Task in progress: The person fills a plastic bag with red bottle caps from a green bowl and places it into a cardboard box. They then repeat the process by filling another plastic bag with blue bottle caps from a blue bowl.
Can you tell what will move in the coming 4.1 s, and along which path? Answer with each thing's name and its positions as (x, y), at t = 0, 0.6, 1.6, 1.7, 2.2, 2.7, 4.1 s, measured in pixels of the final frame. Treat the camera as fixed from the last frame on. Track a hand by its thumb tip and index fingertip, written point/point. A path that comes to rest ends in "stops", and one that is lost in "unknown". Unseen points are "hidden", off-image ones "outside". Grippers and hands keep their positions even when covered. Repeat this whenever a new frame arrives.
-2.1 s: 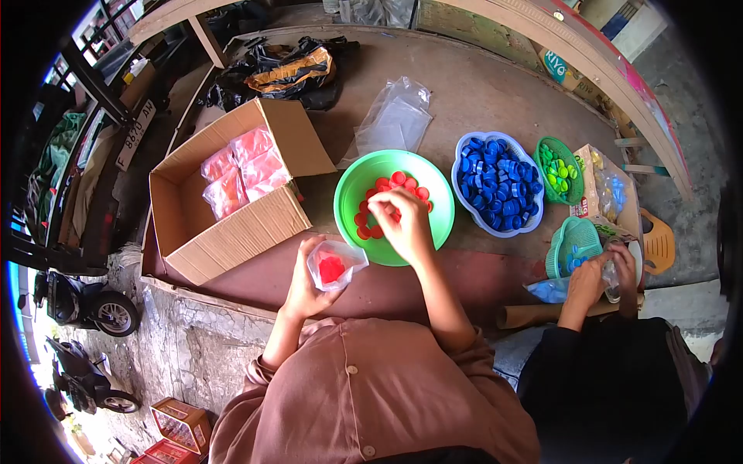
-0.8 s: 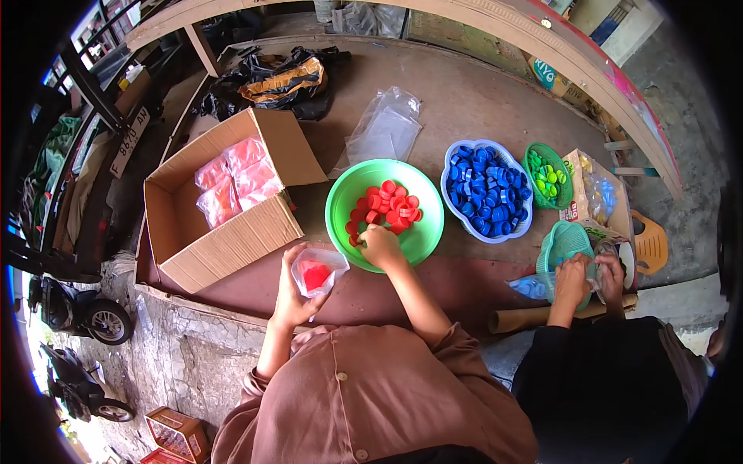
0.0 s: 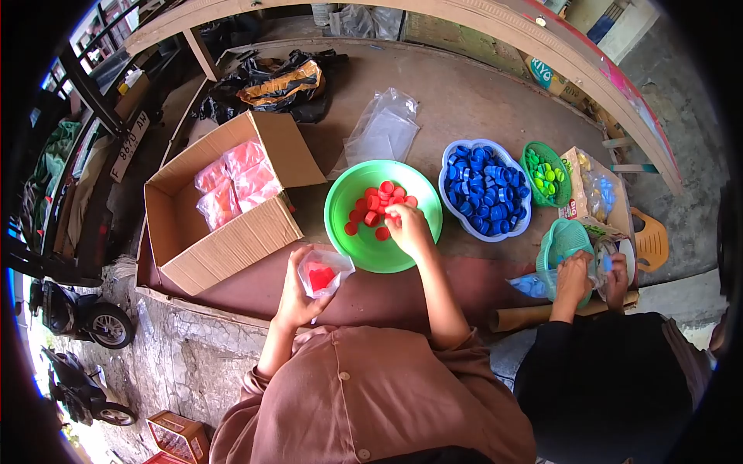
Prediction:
clear plastic bag of red caps: (323, 275) (330, 273) (326, 274) (325, 274) (332, 272) (296, 236) (320, 264)
handful of red bottle caps: (392, 217) (385, 233) (394, 224) (393, 223) (395, 212) hidden (402, 217)
right hand: (385, 220)/(387, 212) (381, 233)/(384, 231) (399, 226)/(395, 222) (399, 225)/(393, 223) (399, 204)/(392, 195) (363, 232)/(346, 238) (386, 207)/(380, 201)

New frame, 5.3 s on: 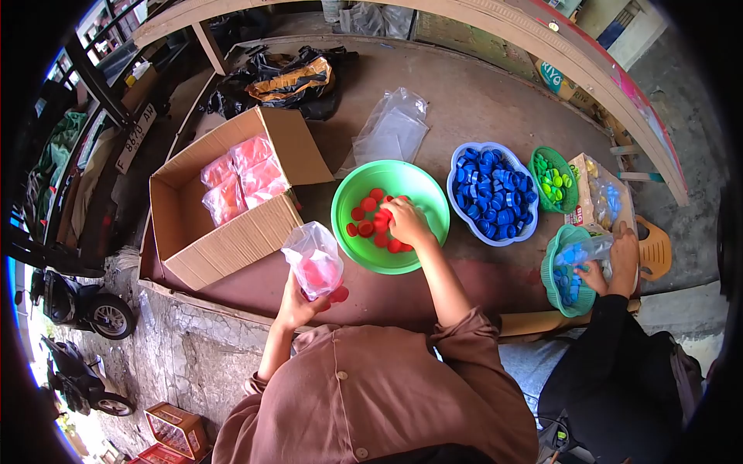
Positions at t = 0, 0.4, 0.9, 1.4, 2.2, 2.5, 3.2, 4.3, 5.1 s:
clear plastic bag of red caps: (316, 263) (327, 262) (315, 267) (327, 261) (350, 263) (358, 280) (380, 259) (379, 233) (369, 232)
left hand: (329, 296)/(313, 258) (333, 296)/(317, 252) (307, 281)/(315, 256) (330, 271)/(331, 252) (342, 264)/(350, 257) (350, 276)/(362, 269) (346, 272)/(367, 264) (339, 241)/(364, 223) (338, 256)/(343, 222)
right hand: (396, 222)/(383, 205) (392, 232)/(392, 217) (411, 217)/(409, 207) (417, 201)/(405, 201) (401, 218)/(404, 214) (388, 221)/(387, 220) (397, 217)/(392, 211) (417, 202)/(411, 194) (414, 210)/(403, 189)

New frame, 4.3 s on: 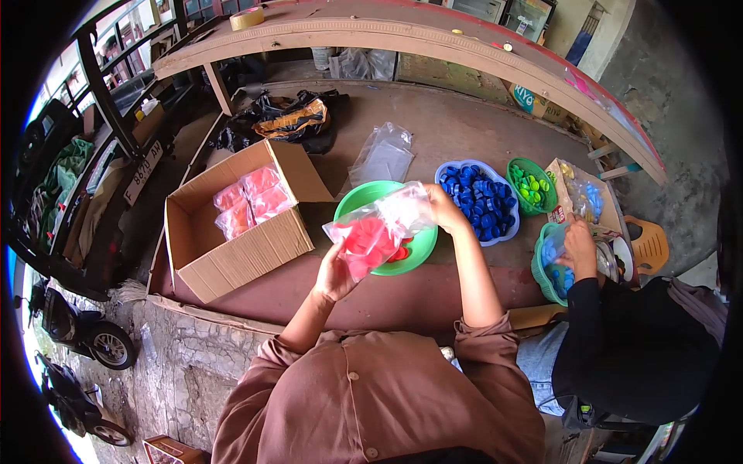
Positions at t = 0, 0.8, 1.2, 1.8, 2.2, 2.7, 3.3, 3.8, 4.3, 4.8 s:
clear plastic bag of red caps: (376, 232) (367, 231) (331, 233) (365, 283) (366, 286) (366, 291) (371, 299) (373, 302) (371, 301) (371, 295)
left hand: (342, 237)/(362, 226) (341, 254)/(345, 229) (352, 273)/(335, 228) (346, 288)/(359, 284) (355, 292)/(363, 296) (362, 305)/(370, 289) (365, 325)/(376, 285) (366, 320)/(369, 284) (366, 323)/(369, 278) (359, 323)/(370, 284)
right hand: (406, 204)/(400, 198) (403, 208)/(392, 190) (332, 213)/(328, 199) (385, 257)/(374, 253) (380, 263)/(368, 249) (378, 285)/(374, 261) (389, 300)/(383, 280) (390, 310)/(376, 282) (384, 313)/(374, 282) (387, 295)/(375, 271)

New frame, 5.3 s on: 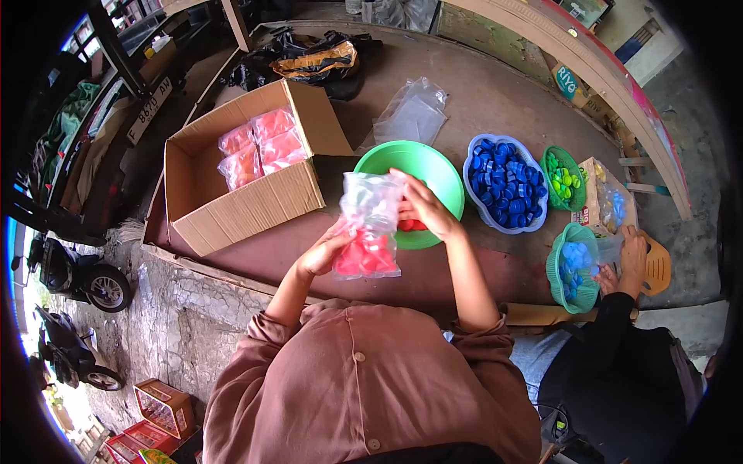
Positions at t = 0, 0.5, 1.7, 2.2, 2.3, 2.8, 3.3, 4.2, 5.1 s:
clear plastic bag of red caps: (369, 229) (373, 206) (323, 218) (350, 234) (353, 234) (360, 228) (363, 225) (359, 235) (360, 232)
handful of red bottle caps: hidden hidden (413, 204) (422, 198) (417, 196) (417, 200) (420, 190) (368, 234) hidden
left hand: (354, 233)/(361, 214) (350, 189)/(360, 192) (327, 232)/(323, 207) (357, 250)/(353, 223) (359, 249)/(353, 224) (365, 244)/(361, 220) (366, 241)/(359, 219) (374, 250)/(362, 222) (371, 247)/(358, 218)
right hand: (395, 190)/(391, 170) (405, 158)/(407, 144) (421, 219)/(413, 204) (433, 199)/(421, 190) (429, 198)/(416, 195) (413, 208)/(415, 202) (417, 198)/(420, 189) (369, 237)/(363, 227) (418, 203)/(422, 198)

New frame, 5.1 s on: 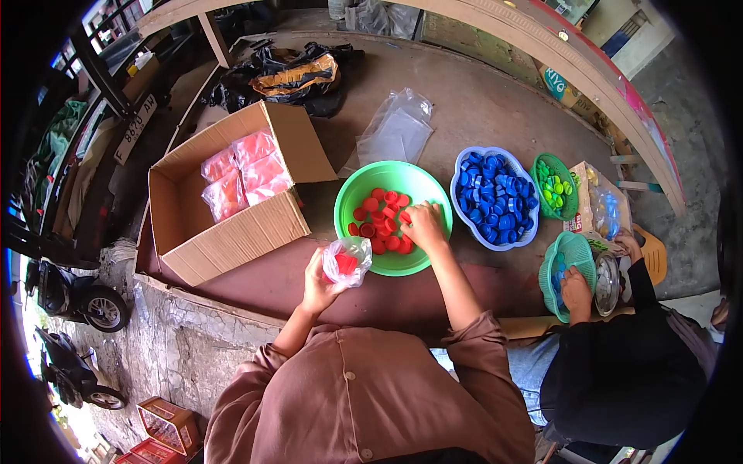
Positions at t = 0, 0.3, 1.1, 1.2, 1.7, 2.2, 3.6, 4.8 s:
clear plastic bag of red caps: (346, 262) (343, 265) (335, 314) (320, 321) (260, 336) (258, 314) (324, 350) (300, 343)
handful of red bottle caps: (405, 218) (363, 250) hidden hidden hidden hidden hidden hidden
left hand: (358, 277)/(343, 248) (358, 280)/(344, 252) (341, 318)/(343, 299) (333, 322)/(333, 314) (279, 317)/(281, 303) (255, 337)/(255, 324) (309, 374)/(309, 361) (298, 353)/(297, 339)
right hand: (405, 223)/(409, 219) (368, 259)/(366, 247) (366, 274)/(372, 241) (390, 269)/(398, 232) (294, 377)/(256, 335) (356, 264)/(378, 217) (496, 266)/(511, 236) (387, 309)/(382, 284)

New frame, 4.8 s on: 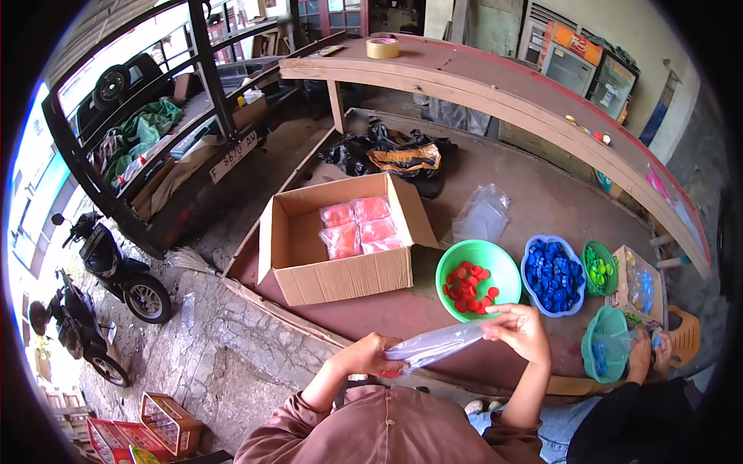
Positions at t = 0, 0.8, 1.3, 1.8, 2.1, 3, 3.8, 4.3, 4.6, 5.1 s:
clear plastic bag of red caps: (416, 351) (408, 348) (410, 333) (412, 323) (414, 311) (406, 316) (359, 319) (342, 236) (354, 256) (348, 253)
left hand: (408, 362)/(406, 353) (387, 357)/(398, 346) (392, 342)/(391, 338) (401, 321)/(389, 311) (399, 309)/(398, 313) (389, 313)/(385, 320) (352, 328)/(363, 309) (330, 248)/(340, 241) (342, 270)/(353, 269) (332, 259)/(340, 239)
right hand: (490, 325)/(489, 308) (417, 370)/(415, 360) (427, 341)/(425, 343) (428, 329)/(421, 336) (432, 323)/(424, 327) (411, 326)/(411, 325) (380, 326)/(379, 322) (391, 313)/(394, 299) (396, 314)/(400, 302) (404, 322)/(409, 311)

